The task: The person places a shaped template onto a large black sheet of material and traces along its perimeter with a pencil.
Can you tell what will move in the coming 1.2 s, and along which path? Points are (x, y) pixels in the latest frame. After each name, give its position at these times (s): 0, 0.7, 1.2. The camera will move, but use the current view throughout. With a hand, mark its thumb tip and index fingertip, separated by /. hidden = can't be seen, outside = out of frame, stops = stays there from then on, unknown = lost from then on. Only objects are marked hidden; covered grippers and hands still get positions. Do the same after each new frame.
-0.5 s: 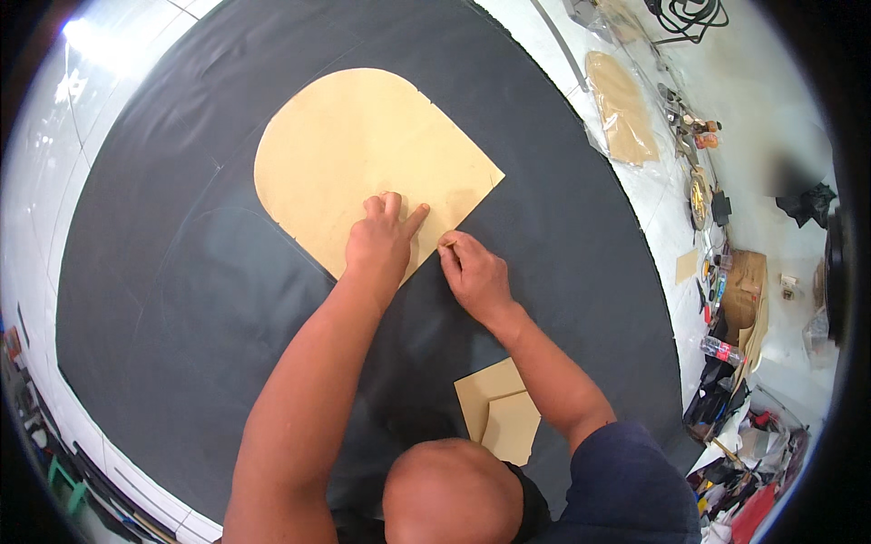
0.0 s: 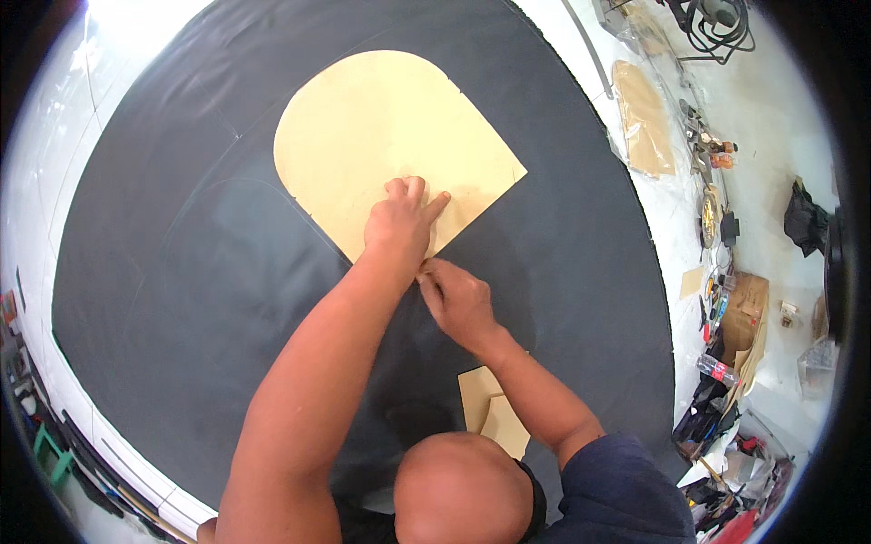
large tan arch-shaped template: (389, 154) (389, 155) (259, 258)
thin pencil: (422, 272) (434, 282) (369, 407)
left hand: (406, 249)/(443, 190) (404, 247)/(441, 193) (302, 347)/(283, 307)
right hand: (424, 279)/(426, 270) (418, 291)/(419, 287) (364, 405)/(366, 415)

